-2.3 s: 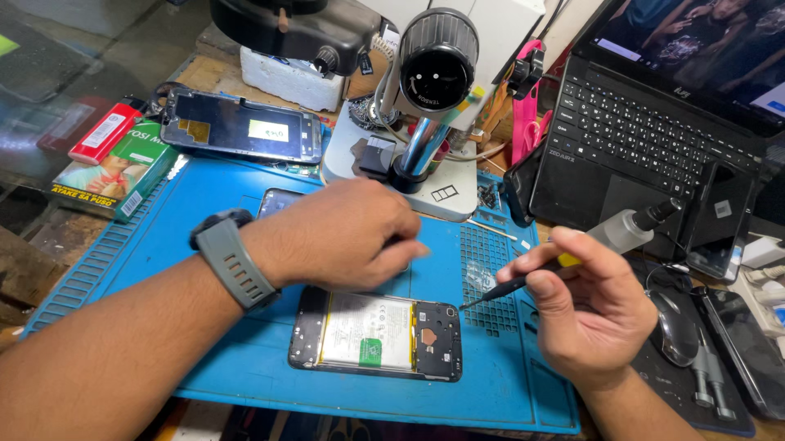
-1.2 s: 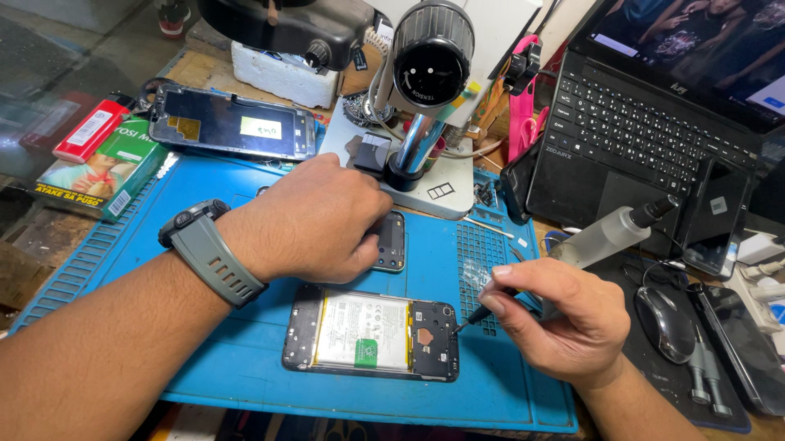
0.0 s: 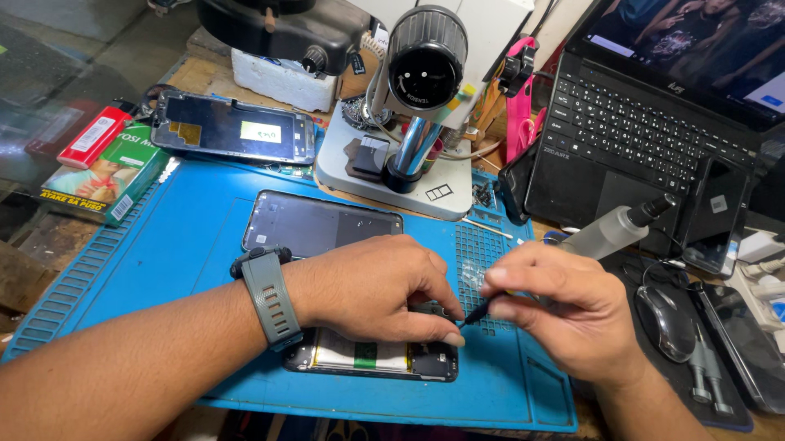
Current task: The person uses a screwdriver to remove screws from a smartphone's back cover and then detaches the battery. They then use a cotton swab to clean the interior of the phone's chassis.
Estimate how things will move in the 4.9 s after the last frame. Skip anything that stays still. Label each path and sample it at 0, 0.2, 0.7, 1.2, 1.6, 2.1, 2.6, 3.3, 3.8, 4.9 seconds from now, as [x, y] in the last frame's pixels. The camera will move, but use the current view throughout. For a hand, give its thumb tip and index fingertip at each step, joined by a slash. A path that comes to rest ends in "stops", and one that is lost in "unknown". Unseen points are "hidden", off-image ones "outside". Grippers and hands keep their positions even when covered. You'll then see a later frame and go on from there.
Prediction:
black screwdriver with yellow cap: [488, 305] [490, 306] [490, 295] [521, 281] [451, 333] [446, 343] [448, 332] [455, 333] [458, 335] [477, 346]
left hand: [451, 349]/[449, 328] [454, 344]/[453, 328] [455, 338]/[450, 327] [439, 328]/[435, 317] [409, 234]/[393, 230] [368, 223]/[372, 215] [377, 251]/[389, 247] [420, 374]/[428, 353] [417, 371]/[416, 347] [365, 241]/[350, 229]
right hand: [503, 309]/[495, 275] [495, 313]/[486, 278] [502, 307]/[488, 270] [541, 283]/[560, 240] [464, 339]/[472, 292] [443, 358]/[459, 319] [465, 346]/[461, 299] [465, 353]/[464, 309] [471, 343]/[472, 301] [479, 338]/[490, 309]

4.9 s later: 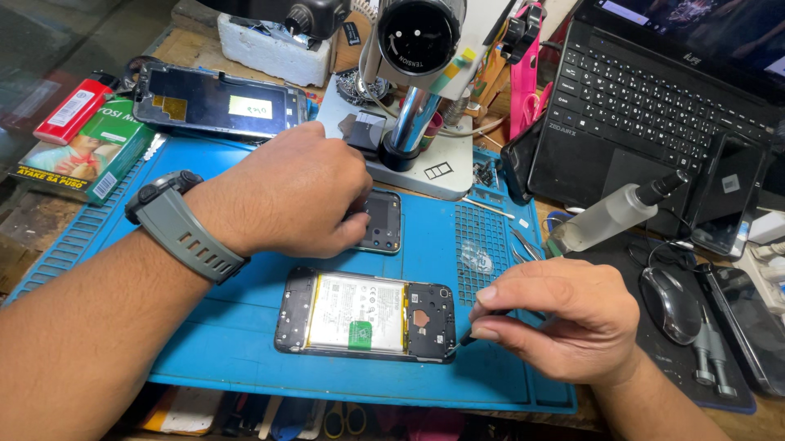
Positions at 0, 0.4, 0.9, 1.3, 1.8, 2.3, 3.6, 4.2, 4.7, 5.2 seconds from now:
black screwdriver with yellow cap: [476, 333] [475, 343] [473, 348] [476, 345] [478, 337] [504, 306] [489, 317] [480, 328] [497, 303] [544, 233]
left hand: [359, 223]/[344, 211] [399, 282]/[382, 262] [437, 390]/[439, 355] [439, 379]/[439, 353] [441, 376]/[437, 354] [429, 268]/[391, 250] [391, 239]/[380, 221] [450, 367]/[446, 345] [449, 356]/[449, 330] [380, 210]/[363, 197]
right hand: [478, 325]/[490, 294] [469, 357]/[490, 324] [486, 379]/[474, 344] [500, 373]/[487, 346] [498, 343]/[484, 313] [518, 304]/[525, 269] [492, 340]/[488, 301] [489, 340]/[481, 305] [521, 309]/[513, 276] [574, 229]/[591, 194]

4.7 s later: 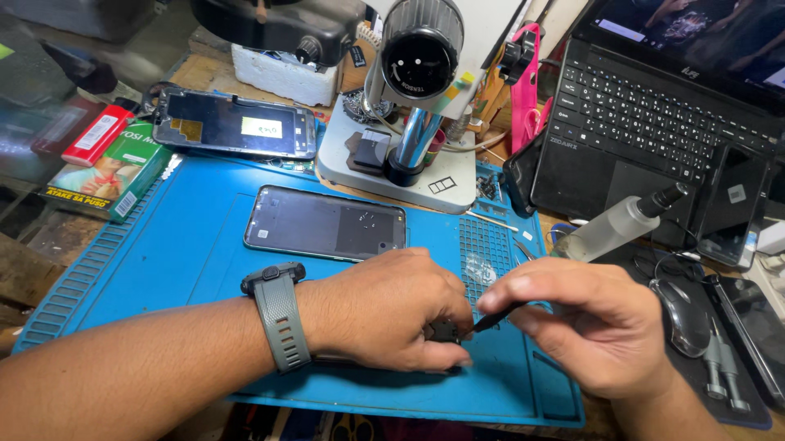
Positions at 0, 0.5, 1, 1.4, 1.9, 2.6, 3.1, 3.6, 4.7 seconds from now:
opened smartphone with exposed battery: [377, 331] [377, 331] [377, 331] [381, 330] [385, 337] [445, 231] [443, 279] [414, 314] [386, 330]
black screwdriver with yellow cap: [503, 312] [547, 243] [539, 244] [539, 242] [577, 232] [520, 269] [519, 280] [507, 275] [513, 265]
black motherboard cover plate: [442, 333] [442, 333] [442, 333] [442, 333] [452, 342] [426, 179] [402, 240] hidden hidden
left hand: [456, 365]/[456, 340] [388, 222]/[371, 210] [398, 285]/[392, 235] [402, 386]/[409, 302] [419, 373]/[417, 313] [461, 233]/[453, 189] [463, 299]/[429, 194] [405, 366]/[438, 289] [407, 383]/[406, 299]
right hand: [527, 318]/[517, 286] [577, 240]/[592, 205] [561, 240]/[573, 207] [556, 238]/[571, 207] [599, 223]/[623, 183] [492, 283]/[479, 283] [496, 303]/[485, 309] [492, 293]/[471, 284] [524, 255]/[532, 215]

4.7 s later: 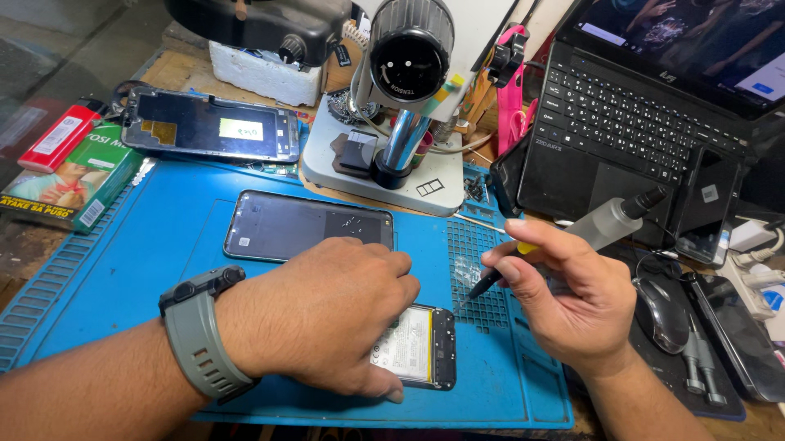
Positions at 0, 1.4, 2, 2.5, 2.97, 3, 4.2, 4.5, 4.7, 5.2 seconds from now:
opened smartphone with exposed battery: [368, 343] [360, 348] [360, 348] [361, 347] [361, 347] [360, 346] [400, 342] [453, 264] [459, 230] [435, 253]
black screwdriver with yellow cap: [497, 273] [467, 291] [465, 292] [468, 292] [467, 291] [467, 290] [516, 261] [526, 255] [535, 242] [509, 262]
black motherboard cover plate: hidden hidden hidden hidden hidden hidden hidden [407, 216] [426, 180] [448, 193]
left hand: [390, 399]/[388, 309] [413, 308]/[412, 301] [414, 307]/[413, 303] [395, 397]/[385, 312] [382, 404]/[380, 314] [382, 404]/[381, 313] [414, 388]/[485, 293] [449, 227]/[401, 152] [443, 248]/[398, 182] [442, 247]/[450, 211]
right hand: [507, 262]/[515, 222] [471, 288]/[484, 254] [469, 292]/[478, 256] [466, 296]/[479, 252] [471, 293]/[480, 250] [472, 293]/[481, 250] [455, 341]/[432, 328] [503, 271]/[482, 271] [510, 247]/[491, 248] [490, 267]/[475, 257]

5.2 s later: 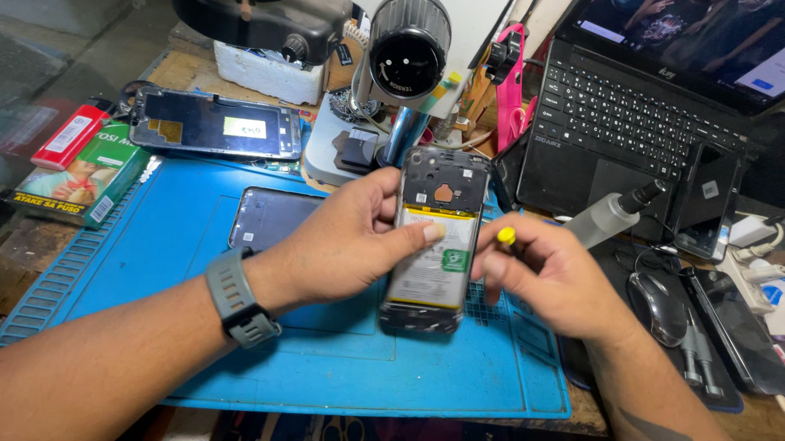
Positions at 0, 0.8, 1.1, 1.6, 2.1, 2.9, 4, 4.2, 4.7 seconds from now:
opened smartphone with exposed battery: [434, 240] [377, 339] [377, 342] [375, 337] stops
black screwdriver with yellow cap: [505, 249] [465, 241] stops
black motherboard cover plate: [446, 181] [439, 346] [439, 346] [439, 347] [439, 344] [435, 348] hidden hidden [348, 217]
left hand: [440, 234]/[449, 200] [383, 394]/[398, 306] [382, 394]/[386, 308] [369, 392]/[342, 311] [368, 392]/[357, 306] [372, 394]/[362, 305] [385, 227]/[376, 224] [353, 226]/[346, 231] [374, 396]/[373, 317]
right hand: [488, 255]/[474, 246] [453, 326]/[465, 263] [446, 437]/[424, 335] [445, 437]/[421, 346] [442, 429]/[423, 344] [427, 433]/[419, 357] [451, 303]/[514, 237] [439, 337]/[496, 285] [435, 359]/[486, 321]

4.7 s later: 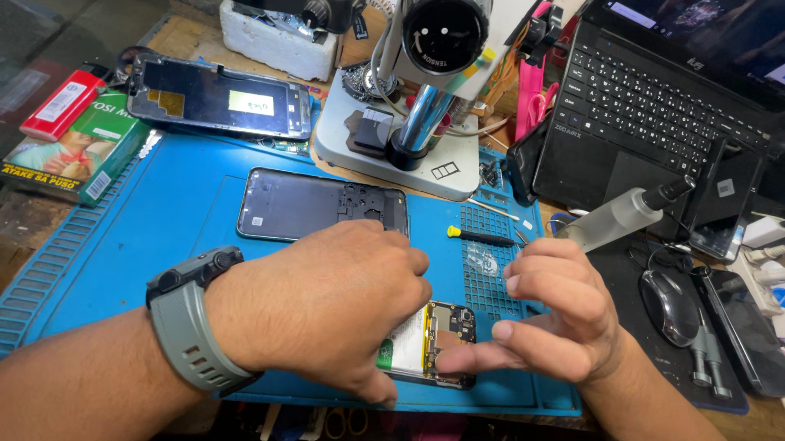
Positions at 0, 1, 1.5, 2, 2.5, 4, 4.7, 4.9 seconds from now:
opened smartphone with exposed battery: [386, 337] [389, 338] [390, 342] [468, 257] [451, 259] [455, 252] stops
left hand: [384, 403]/[384, 317] [381, 400]/[379, 316] [388, 399]/[397, 311] [459, 263]/[453, 241] [452, 227]/[463, 233] [452, 237]/[463, 229] [450, 227]/[458, 225] [443, 221]/[458, 224]
right hand: [449, 365]/[515, 333] [462, 344]/[502, 363] [487, 373]/[564, 345] [539, 320]/[623, 267] [458, 292]/[473, 276] [461, 287]/[473, 269] [464, 285]/[468, 265] [465, 287]/[470, 280]

